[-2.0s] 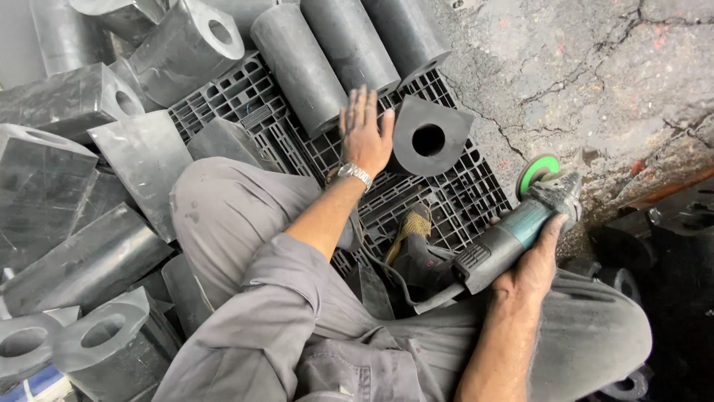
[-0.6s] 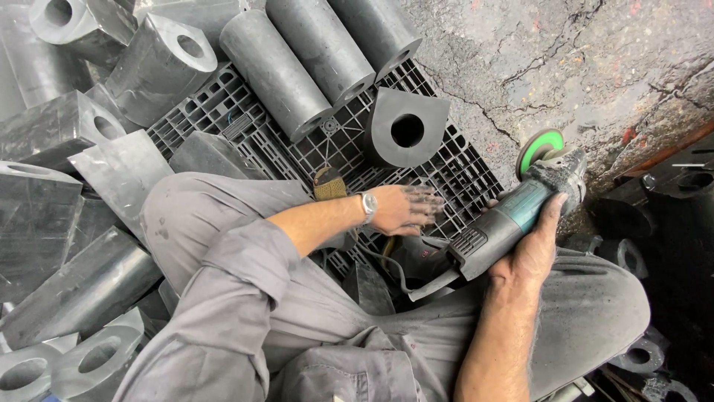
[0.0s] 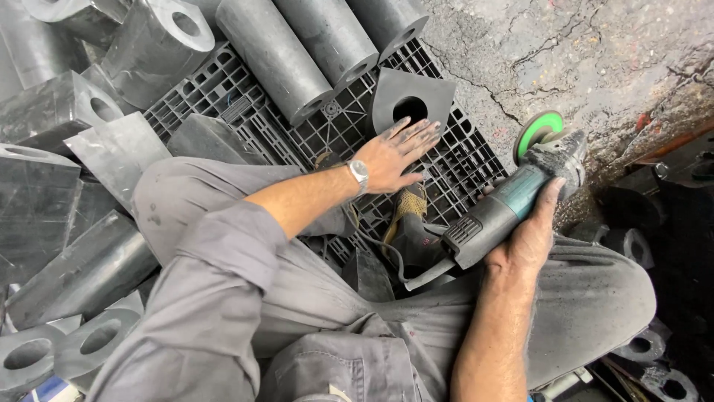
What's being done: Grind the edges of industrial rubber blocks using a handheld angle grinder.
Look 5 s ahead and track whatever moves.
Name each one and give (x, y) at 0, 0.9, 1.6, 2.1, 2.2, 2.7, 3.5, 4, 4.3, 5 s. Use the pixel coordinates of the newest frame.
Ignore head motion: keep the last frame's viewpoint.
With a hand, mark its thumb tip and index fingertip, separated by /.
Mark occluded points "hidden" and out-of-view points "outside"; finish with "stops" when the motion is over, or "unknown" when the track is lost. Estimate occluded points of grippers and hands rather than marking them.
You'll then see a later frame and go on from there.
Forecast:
teal angle grinder with green disc: (517, 197) (504, 193) (504, 195) (497, 197) (497, 202) (494, 197) (553, 211) (556, 200) (551, 212) (519, 201)
D-shaped black rubber block with hole: (411, 108) (411, 108) (411, 108) (411, 108) (411, 108) (405, 107) (443, 139) (478, 138) (449, 116) (414, 114)
left hand: (424, 177)/(437, 137) (418, 186)/(432, 140) (425, 193)/(434, 148) (459, 157)/(465, 113) (468, 126)/(468, 82) (382, 87)/(358, 69) (501, 199)/(519, 181) (448, 142)/(430, 136) (453, 141)/(424, 123) (458, 139)/(431, 123)
right hand: (564, 183)/(525, 171) (548, 173)/(509, 169) (548, 177)/(508, 172) (539, 182)/(500, 178) (539, 182)/(500, 177) (537, 182)/(501, 177) (606, 206)/(573, 188) (605, 199)/(565, 183) (604, 211)/(561, 193) (565, 196)/(526, 185)

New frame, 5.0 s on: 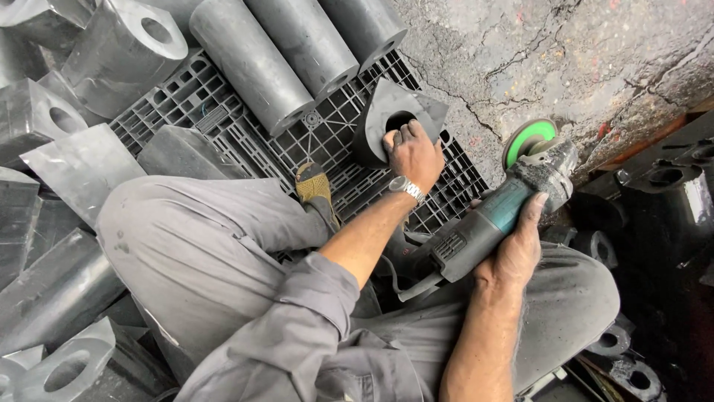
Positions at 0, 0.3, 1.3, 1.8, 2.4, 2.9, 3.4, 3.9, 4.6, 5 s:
teal angle grinder with green disc: (502, 208) (496, 210) (406, 203) (406, 199) (407, 185) (406, 176) (409, 167) (423, 162) (414, 158) (413, 158)
D-shaped black rubber block with hole: (398, 124) (406, 136) (358, 134) stops
left hand: (441, 146)/(414, 130) (450, 153)/(422, 134) (389, 226)/(395, 232) (390, 223)/(398, 233) (386, 210)/(399, 223) (391, 203)/(404, 224) (388, 186)/(399, 206) (408, 185)/(414, 211) (400, 176)/(397, 201) (398, 179)/(398, 205)
right hand: (545, 202)/(508, 192) (532, 195)/(499, 191) (395, 199)/(405, 198) (391, 196)/(405, 196) (388, 182)/(405, 182) (387, 171)/(406, 172) (390, 159)/(411, 161) (414, 152)/(432, 162) (405, 149)/(412, 159) (407, 149)/(413, 157)

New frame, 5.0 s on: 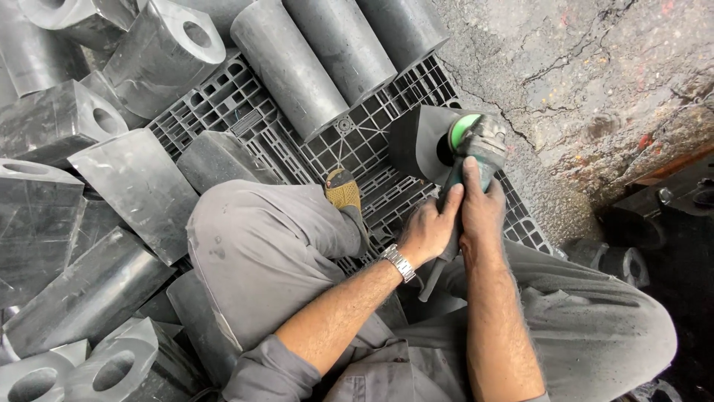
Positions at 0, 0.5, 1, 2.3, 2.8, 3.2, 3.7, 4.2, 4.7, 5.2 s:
teal angle grinder with green disc: (470, 169) (465, 170) (482, 175) (481, 173) (491, 176) (493, 173) (471, 166) (463, 163) (447, 161) (459, 175)
left hand: (454, 190)/(444, 214) (454, 191)/(446, 213) (469, 189)/(453, 212) (467, 194)/(458, 217) (468, 193)/(459, 216) (474, 188)/(467, 210) (459, 188)/(458, 212) (450, 188)/(448, 208) (434, 190)/(439, 196) (442, 201)/(445, 216)
right hand: (471, 160)/(468, 166) (467, 162)/(464, 170) (485, 165)/(477, 178) (477, 162)/(479, 167) (484, 165)/(482, 171) (491, 161)/(487, 165) (471, 157)/(469, 161) (454, 157)/(461, 155) (437, 157)/(452, 160) (444, 170)/(455, 170)

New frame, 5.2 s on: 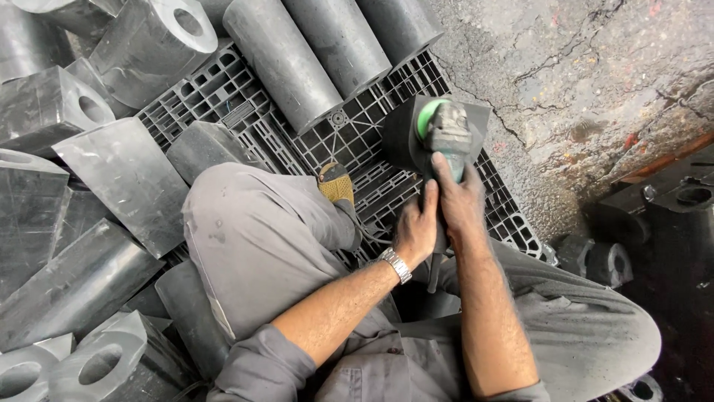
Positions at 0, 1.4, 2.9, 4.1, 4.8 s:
teal angle grinder with green disc: (448, 163) (464, 204) (450, 194) (465, 202) (476, 181)
left hand: (432, 188)/(435, 204) (452, 228)/(451, 238) (443, 218)/(446, 228) (457, 220)/(451, 234) (474, 205)/(463, 227)
right hand: (434, 157)/(445, 159) (456, 198)/(458, 198) (447, 189)/(454, 192) (464, 191)/(465, 198) (486, 171)/(475, 184)

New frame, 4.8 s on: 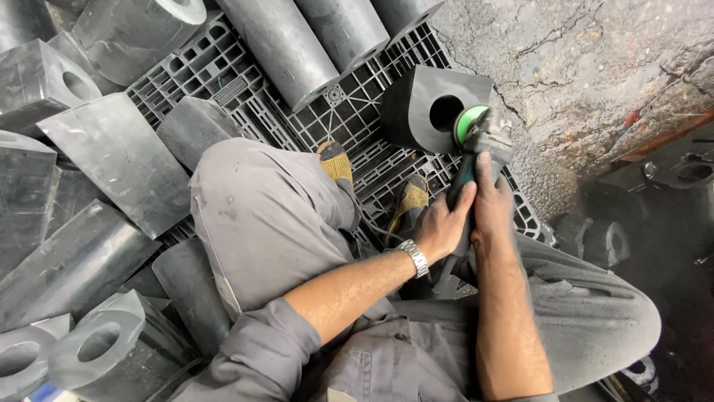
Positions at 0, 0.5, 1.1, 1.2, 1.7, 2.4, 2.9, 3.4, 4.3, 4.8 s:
teal angle grinder with green disc: (475, 168) (472, 160) (481, 153) (479, 156) (464, 152) (451, 169) (452, 185) (459, 188) (468, 183) (477, 172)
left hand: (473, 191)/(461, 214) (462, 188)/(453, 211) (464, 177)/(456, 201) (466, 181)/(460, 204) (454, 178)/(452, 195) (441, 197)/(439, 207) (446, 206)/(439, 203) (452, 210)/(443, 214) (460, 205)/(451, 220) (469, 188)/(455, 199)
right hand: (487, 157)/(475, 170) (478, 152)/(466, 166) (483, 145)/(476, 158) (489, 142)/(479, 157) (470, 140)/(466, 153) (449, 158)/(454, 163) (451, 178)/(458, 180) (460, 184)/(461, 183) (480, 174)/(468, 181) (490, 162)/(472, 174)

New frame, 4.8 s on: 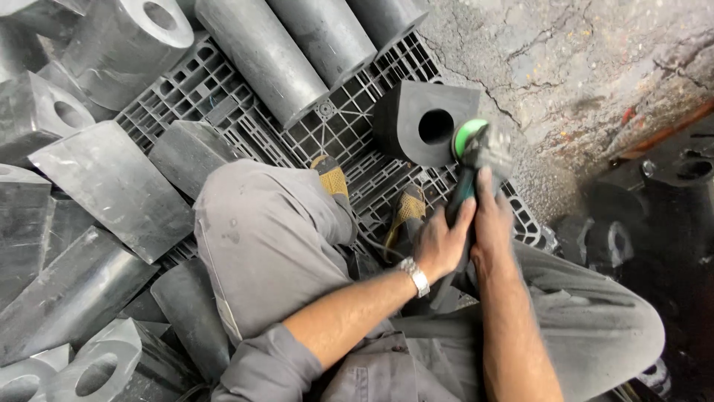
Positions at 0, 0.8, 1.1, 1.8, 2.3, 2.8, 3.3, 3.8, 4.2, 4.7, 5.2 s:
teal angle grinder with green disc: (475, 181) (462, 153) (479, 181) (466, 178) (460, 146) (469, 145) (494, 163) (583, 240) (577, 228) (576, 224) (576, 221)
left hand: (468, 199)/(455, 208) (456, 180)/(450, 193) (472, 204)/(465, 219) (460, 204)/(453, 221) (454, 169)/(446, 183) (461, 166)/(456, 179) (472, 172)/(460, 195) (486, 137)/(474, 91) (434, 233)/(443, 205) (475, 146)/(478, 101) (425, 114)/(417, 61)
right hand: (488, 172)/(471, 182) (467, 141)/(459, 149) (490, 173)/(479, 184) (477, 170)/(464, 184) (478, 130)/(461, 140) (482, 129)/(473, 144) (517, 136)/(499, 153) (637, 231)/(587, 212) (635, 219)/(579, 205) (632, 213)/(571, 198) (631, 211)/(571, 197)

